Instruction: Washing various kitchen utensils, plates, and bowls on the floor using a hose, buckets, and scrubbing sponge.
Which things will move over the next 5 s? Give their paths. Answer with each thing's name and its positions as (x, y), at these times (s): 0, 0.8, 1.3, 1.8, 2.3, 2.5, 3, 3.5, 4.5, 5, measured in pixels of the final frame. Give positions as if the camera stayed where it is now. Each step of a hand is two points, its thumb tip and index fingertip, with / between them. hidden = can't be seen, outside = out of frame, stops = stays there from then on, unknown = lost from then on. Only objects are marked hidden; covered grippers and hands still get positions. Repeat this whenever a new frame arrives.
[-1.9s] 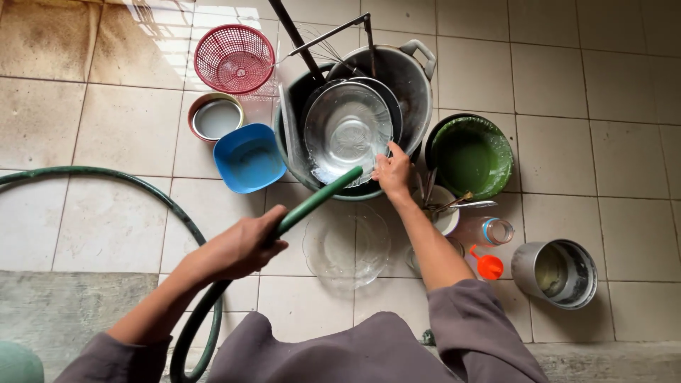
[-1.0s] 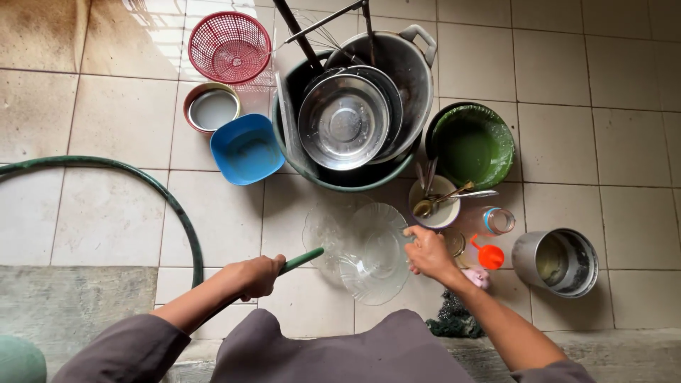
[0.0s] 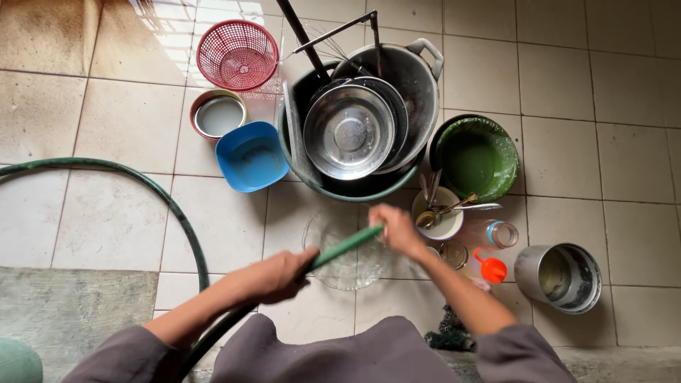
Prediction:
green garden hose: (319, 260) (306, 234) (315, 270) (313, 275) (324, 227) (312, 202) (308, 207) (302, 262) (316, 223) (297, 202)
shiny steel plate: (349, 133) (372, 173) (390, 259) (354, 256) (344, 245) stops
clear fluted glass plate: hidden (357, 122) (357, 122) (357, 122) (360, 125) (359, 122) (358, 141) (408, 249) (343, 246) (343, 246)
left hand: (305, 285)/(310, 267) (293, 261)/(287, 243) (298, 291)/(302, 279) (291, 298)/(300, 282) (312, 254)/(311, 233) (307, 232)/(303, 210) (301, 233)/(292, 214) (279, 285)/(285, 269) (301, 258)/(303, 237) (290, 230)/(282, 209)
right hand: (381, 221)/(375, 217) (417, 172)/(416, 160) (420, 236)/(420, 224) (391, 258)/(401, 239) (376, 155)/(398, 139) (378, 144)/(397, 139) (399, 153)/(400, 142) (441, 230)/(437, 219) (383, 176)/(387, 175) (388, 140)/(392, 134)

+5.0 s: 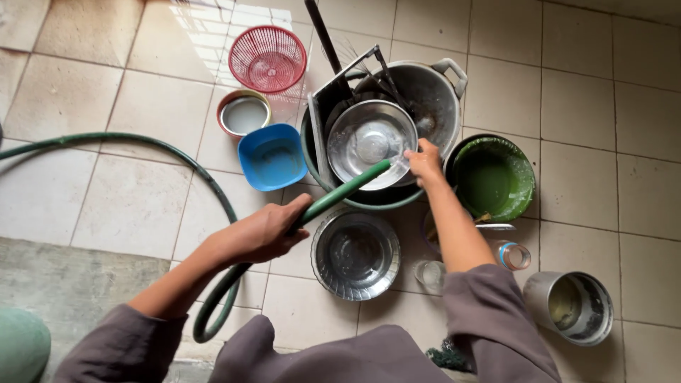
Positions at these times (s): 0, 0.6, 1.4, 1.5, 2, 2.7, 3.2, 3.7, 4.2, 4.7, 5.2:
green garden hose: (316, 209) (298, 253) (315, 286) (321, 285) (294, 245) (301, 230) (412, 228) (429, 234) (422, 226) (339, 225) (280, 229)
shiny steel plate: (372, 145) (365, 249) (369, 258) (362, 256) stops
clear rectangular plastic lid: (318, 138) (318, 138) (318, 138) (318, 138) (318, 138) (371, 170) (472, 180) (512, 184) (509, 190) stops
grey two-handled metal wok: (417, 109) (417, 109) (417, 109) (417, 109) (417, 109) (417, 109) (417, 109) (417, 109) (417, 109) (417, 109) (386, 115)
perforated skimmer with dark handle: (345, 90) (345, 90) (345, 90) (345, 90) (345, 90) (345, 90) (345, 90) (345, 90) (345, 90) (345, 90) (359, 137)
metal kitchen tongs: (372, 52) (372, 52) (372, 52) (372, 52) (372, 52) (372, 52) (372, 52) (372, 52) (372, 52) (372, 52) (382, 39)
left hand: (307, 236)/(300, 214) (277, 277)/(279, 259) (287, 310)/(297, 291) (296, 312)/(301, 292) (282, 277)/(278, 257) (290, 261)/(280, 241) (400, 256)/(402, 231) (418, 261)/(423, 234) (412, 255)/(414, 228) (337, 252)/(337, 230) (278, 242)/(277, 227)
right hand: (405, 153)/(409, 147) (404, 222)/(400, 221) (406, 257)/(407, 251) (401, 262)/(406, 250) (329, 188)/(337, 177) (410, 204)/(395, 188) (513, 215)/(505, 202) (515, 202)/(511, 192) (465, 186)/(474, 171) (376, 122)/(375, 112) (434, 96)/(448, 77)

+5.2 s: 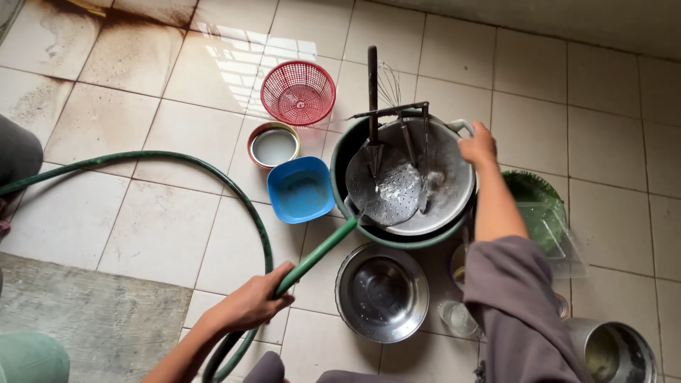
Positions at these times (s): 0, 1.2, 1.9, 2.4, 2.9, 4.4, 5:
green garden hose: (296, 273) (306, 253) (304, 315) (222, 183) stops
grey two-handled metal wok: (417, 176) (418, 189) (391, 229) (381, 248) (387, 250) (507, 98) (499, 122)
perforated skimmer with dark handle: (383, 184) (386, 195) (360, 233) (353, 254) (360, 255) (487, 84) (482, 115)
metal kitchen tongs: (419, 107) (436, 111) (420, 144) (405, 161) (420, 162) (586, 69) (550, 114)
wire balloon whisk: (396, 104) (407, 111) (392, 139) (381, 144) (406, 118) (355, 229) (343, 211)
left hand: (295, 295)/(295, 278) (303, 278)/(297, 272) (296, 331)/(280, 321) (383, 115)/(366, 109) (406, 91)/(393, 100) (355, 199)/(346, 206) (338, 191)/(335, 211)
right hand: (460, 141)/(475, 123) (495, 206)/(494, 187) (475, 251)/(476, 233) (460, 267)/(460, 250) (456, 271)/(459, 255) (528, 157)/(550, 150) (506, 156)/(528, 160)

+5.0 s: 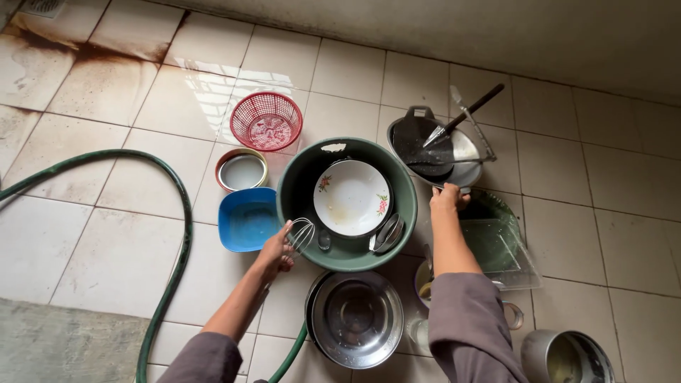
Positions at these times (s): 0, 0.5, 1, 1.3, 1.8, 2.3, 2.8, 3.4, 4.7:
green garden hose: (187, 213) (187, 213) (187, 213) (287, 346) (274, 337) (362, 276) (426, 237) (435, 253) (410, 282)
metal kitchen tongs: (484, 144) (466, 140) stops
wire balloon whisk: (294, 242) (309, 267) (377, 221) (453, 235) (470, 237) (460, 232) (459, 235) (459, 240) (455, 235)
left hand: (290, 221)/(289, 241) (319, 237)/(315, 250) (358, 233)/(368, 230) (294, 371)/(285, 351) (272, 364)/(267, 350) (364, 312)/(352, 314) (429, 253)/(424, 256) (444, 267)/(433, 268) (405, 309)/(412, 284)
right hand: (450, 182)/(470, 185) (419, 203)/(419, 203) (400, 293)/(400, 278) (472, 274)/(473, 268) (480, 256)/(483, 248) (448, 255)/(456, 246) (438, 264)/(458, 254) (481, 223)/(478, 219) (462, 244)/(458, 245)

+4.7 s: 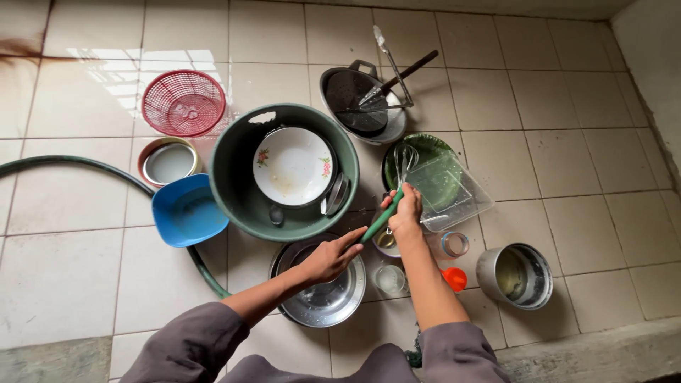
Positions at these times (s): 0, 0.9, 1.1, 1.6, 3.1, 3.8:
green garden hose: (371, 230) (271, 251) (255, 263) (223, 298) (176, 346) (277, 349)
white plate with flower pattern: (293, 166) (289, 164) (288, 162) (283, 166) (230, 249) (313, 294)
left hand: (359, 248)/(363, 224) (251, 263)/(262, 243) (237, 277)/(249, 258) (199, 315)/(213, 296) (117, 380)/(145, 343) (258, 360)/(269, 346)
right hand: (407, 181)/(404, 184) (306, 175)/(327, 151) (307, 175)/(332, 147) (311, 175)/(316, 167) (289, 220)/(284, 213) (345, 304)/(352, 290)

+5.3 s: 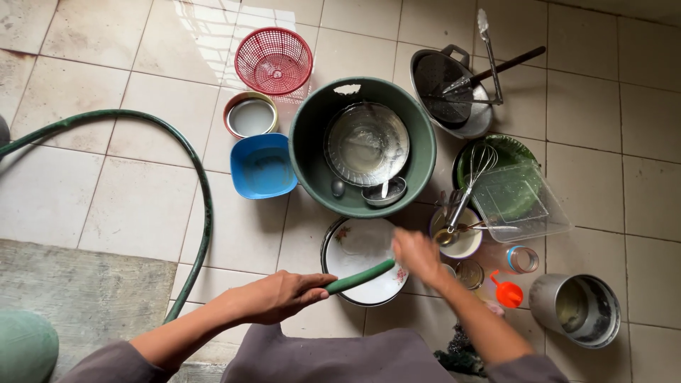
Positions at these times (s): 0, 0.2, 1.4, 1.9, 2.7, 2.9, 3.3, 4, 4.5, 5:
green garden hose: (340, 285) (336, 279) (237, 287) (306, 282) (358, 258) (346, 236) (342, 216) (271, 224) (124, 255) (187, 265)
small round steel dish: (384, 191) (381, 190) (289, 233) (334, 239) (407, 211) (406, 211) (404, 212) stops
clear fluted glass plate: (367, 144) (367, 144) (367, 144) (367, 144) (367, 144) (367, 144) (362, 140) (346, 150) (206, 141) (243, 207)
left hand: (327, 294)/(335, 281) (322, 291)/(328, 277) (223, 299)/(239, 277) (290, 292)/(308, 273) (348, 268)/(353, 253) (334, 246)/(341, 232) (329, 225)/(336, 208) (260, 240)/(267, 215) (120, 287)/(114, 254) (172, 283)/(179, 259)
right hand: (397, 242)/(398, 243) (379, 201)/(380, 191) (298, 244)/(299, 241) (351, 264)/(345, 253) (407, 231)/(402, 226) (404, 190)/(406, 193) (383, 153)/(396, 151) (384, 156)/(380, 152) (257, 146)/(255, 150) (288, 199)/(288, 196)

